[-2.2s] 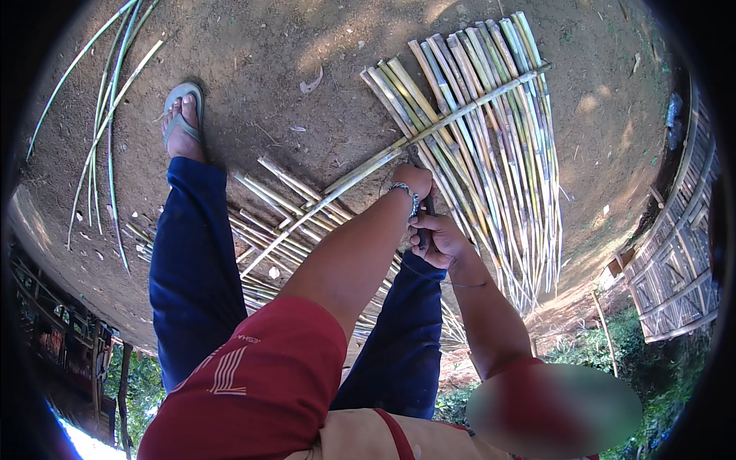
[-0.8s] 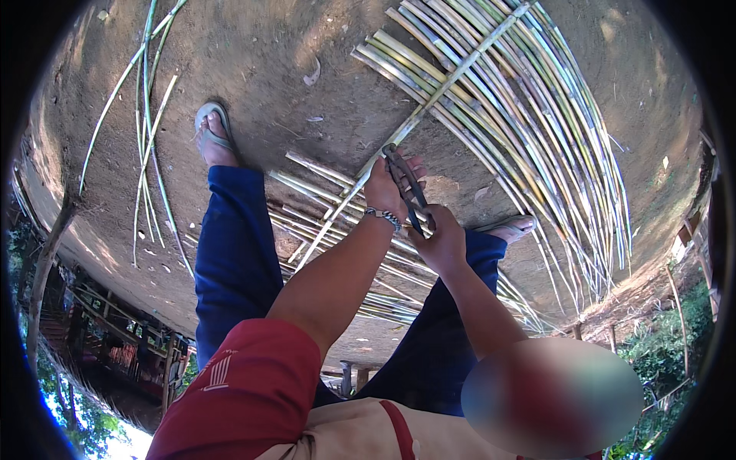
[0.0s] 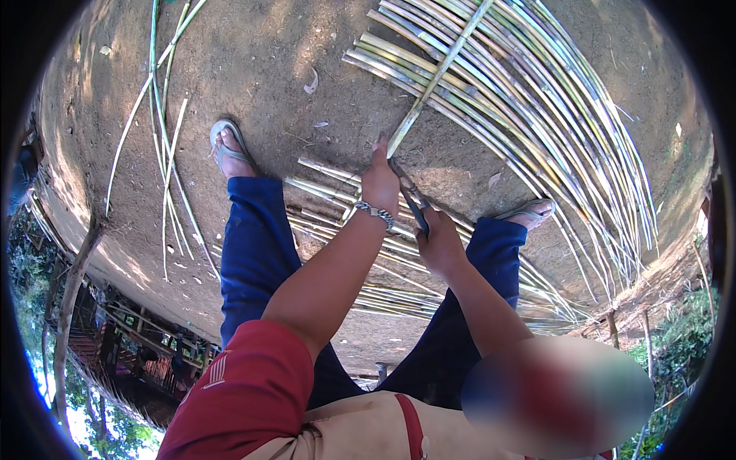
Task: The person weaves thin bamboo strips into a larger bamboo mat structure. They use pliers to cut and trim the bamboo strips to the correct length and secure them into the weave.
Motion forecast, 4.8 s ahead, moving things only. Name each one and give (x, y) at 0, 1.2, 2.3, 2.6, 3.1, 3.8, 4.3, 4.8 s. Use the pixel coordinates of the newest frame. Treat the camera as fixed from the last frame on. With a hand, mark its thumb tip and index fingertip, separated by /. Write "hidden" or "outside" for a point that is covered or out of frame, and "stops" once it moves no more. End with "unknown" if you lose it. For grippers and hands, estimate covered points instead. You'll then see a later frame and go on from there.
metal pliers with dark handles: (412, 198) (440, 139) (515, 73) (491, 84) (481, 102) (482, 151) (436, 243) (98, 290)
left hand: (373, 145)/(382, 138) (391, 148)/(390, 131) (391, 148)/(392, 131) (391, 149)/(392, 132) (390, 147)/(389, 137) (203, 172)/(213, 154) (83, 192)/(90, 198) (95, 237)/(100, 230)
right hand: (419, 231)/(425, 218) (423, 163)/(435, 149) (482, 96)/(490, 91) (470, 99)/(474, 95) (463, 121)/(467, 117) (485, 180)/(485, 166) (434, 284)/(444, 263) (121, 337)/(121, 304)

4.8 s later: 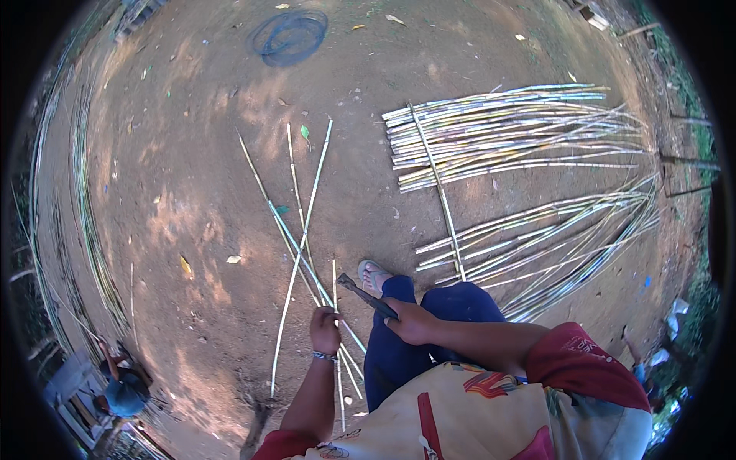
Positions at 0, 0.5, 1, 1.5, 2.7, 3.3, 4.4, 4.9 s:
metal pliers with dark handles: (368, 299) (426, 316) (430, 258) (395, 204) (389, 187) (377, 227) (390, 300) (394, 272)
short piece of thin wire: hidden hidden hidden (363, 310) (364, 311) hidden (400, 311) (417, 282)
left hand: (330, 319)/(334, 312) (438, 312)/(434, 320) (401, 336)/(391, 339) (364, 329)/(356, 332) (366, 329)/(356, 335) (356, 299)/(352, 311) (396, 305)/(396, 309) (402, 274)/(402, 278)
right hand: (389, 321)/(384, 304) (438, 353)/(443, 327) (432, 282)/(434, 279) (399, 224)/(399, 222) (392, 208)/(394, 206) (384, 249)/(387, 247) (406, 319)/(401, 310) (427, 295)/(426, 285)

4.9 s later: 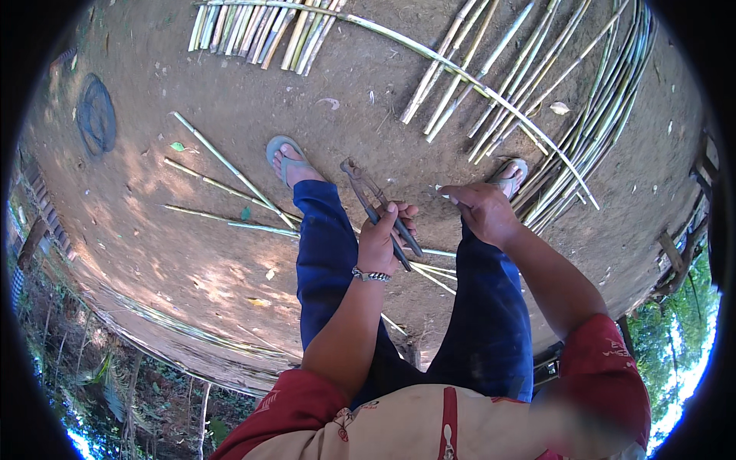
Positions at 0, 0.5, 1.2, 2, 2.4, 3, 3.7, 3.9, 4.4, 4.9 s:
metal pliers with dark handles: (379, 212) (371, 216) (397, 214) (408, 213) (447, 219) (418, 226) (433, 228) (448, 236) (435, 228) (456, 240)
short piece of thin wire: (428, 195) (423, 211) (420, 207) (428, 212) (435, 217) (445, 223) (462, 226) (467, 244) (464, 235) (477, 259)
left hand: (392, 206)/(400, 205) (385, 208)/(387, 202) (415, 215)/(418, 214) (430, 221)/(430, 222) (448, 245)/(446, 242) (438, 232)/(438, 235) (446, 250)/(445, 247) (454, 261)/(454, 260) (452, 251)/(453, 249) (463, 268)/(462, 265)
right hand: (459, 203)/(446, 189) (445, 217)/(429, 203) (440, 212)/(426, 202) (443, 217)/(435, 209) (469, 230)/(462, 224) (462, 226)/(462, 221) (472, 228)/(466, 224) (480, 237)/(474, 237) (477, 233)/(471, 229) (494, 257)/(485, 256)

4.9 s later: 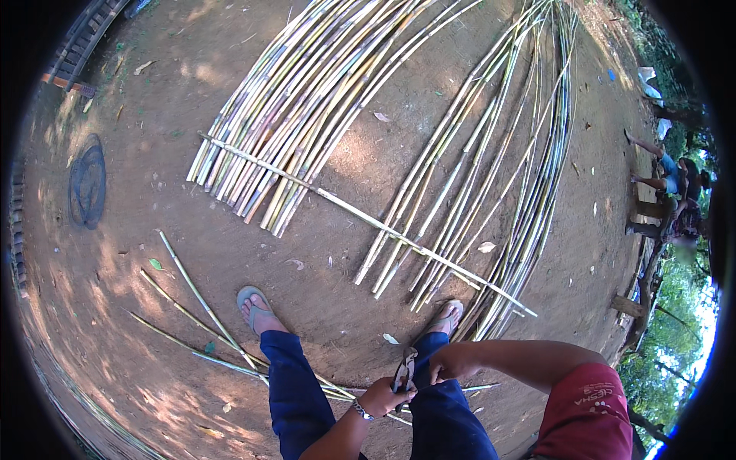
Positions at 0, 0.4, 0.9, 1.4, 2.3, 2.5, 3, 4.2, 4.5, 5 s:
metal pliers with dark handles: (405, 374) (400, 371) (345, 349) (340, 352) (315, 368) (307, 369) (288, 375) (285, 370) (267, 348) (181, 421)
pale thin bamboo cane: (435, 136) (435, 136) (435, 136) (435, 136) (435, 136) (410, 172) (389, 167) (397, 152) (408, 116) (408, 116)
yellowish thin bamboo cane: (442, 140) (442, 140) (442, 140) (442, 140) (442, 140) (415, 177) (384, 172) (364, 150) (410, 116) (410, 116)
short piece of thin wire: (425, 385) (432, 369) (446, 301) hidden hidden hidden hidden hidden hidden hidden
left hand: (414, 394)/(413, 393) (410, 390)/(409, 387) (366, 350)/(366, 347) (354, 347)/(354, 346) (335, 369)/(335, 369) (330, 374)/(331, 374) (311, 381)/(312, 382) (309, 380)/(311, 381) (288, 356)/(289, 357) (190, 444)/(181, 434)
right hand: (439, 380)/(432, 382) (458, 351)/(454, 347) (459, 312)/(456, 309) (388, 369)/(382, 364) (377, 265)/(388, 257) (365, 259)/(383, 253) (340, 243)/(363, 236) (324, 244)/(349, 222) (321, 305)/(334, 279) outside

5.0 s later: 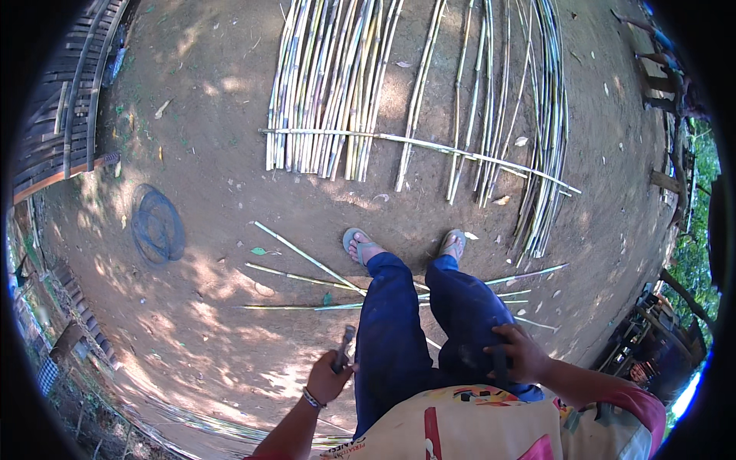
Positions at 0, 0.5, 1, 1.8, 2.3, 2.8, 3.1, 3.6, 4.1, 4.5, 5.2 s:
metal pliers with dark handles: (343, 350) (346, 286) (354, 183) (375, 179) (422, 150) (430, 146) (422, 145) (411, 151) (402, 152) (413, 148) (399, 146)
pale thin bamboo cane: (424, 55) (424, 55) (424, 55) (424, 55) (424, 55) (414, 67) (417, 71) (417, 81) (417, 79) (415, 75) (409, 78)
yellowish thin bamboo cane: (430, 58) (430, 58) (430, 58) (430, 58) (430, 58) (434, 86) (439, 88) (451, 89) stops
left hand: (355, 366)/(344, 363) (396, 438)/(394, 426) (374, 195)/(373, 202) (365, 176)/(380, 185) (395, 177)/(390, 178) (393, 179)/(388, 182) (391, 179)/(385, 180) (383, 169)/(372, 168) (388, 174)/(360, 149) (386, 172)/(359, 149) (378, 166)/(359, 148)
right hand: (492, 366)/(490, 348) (504, 388)/(502, 386) (435, 249)/(432, 238) (378, 200)/(375, 188) (418, 148)/(419, 147) (416, 150)/(419, 147) (409, 150)/(411, 147) (412, 151)/(412, 148) (401, 152)/(400, 150) (404, 148)/(404, 147) (393, 148)/(390, 148)

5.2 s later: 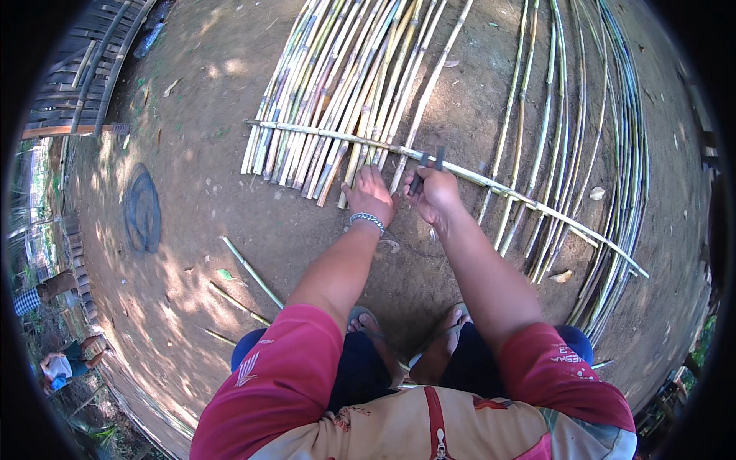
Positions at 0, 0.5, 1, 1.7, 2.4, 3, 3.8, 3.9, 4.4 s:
metal pliers with dark handles: (427, 168) (423, 169) (431, 171) (421, 171) (426, 150) (412, 156) (397, 252) (390, 258) (395, 234)
pale thin bamboo cane: (446, 52) (446, 53) (443, 53) (436, 53) (412, 66) stops
left hand: (394, 196)/(371, 165) (392, 194)/(373, 169) (390, 190)/(372, 164) (388, 189)/(374, 167) (375, 196)/(362, 181) (352, 195)/(349, 190) (319, 236)/(320, 232) (317, 234)/(319, 231) (327, 231)/(325, 229)
right hand: (417, 170)/(413, 169) (412, 168)/(408, 167) (416, 168)/(411, 167) (407, 168)/(402, 168) (434, 185)/(439, 172) (435, 182)/(433, 168) (433, 262)/(425, 238) (427, 267)/(421, 245) (425, 256)/(423, 235)

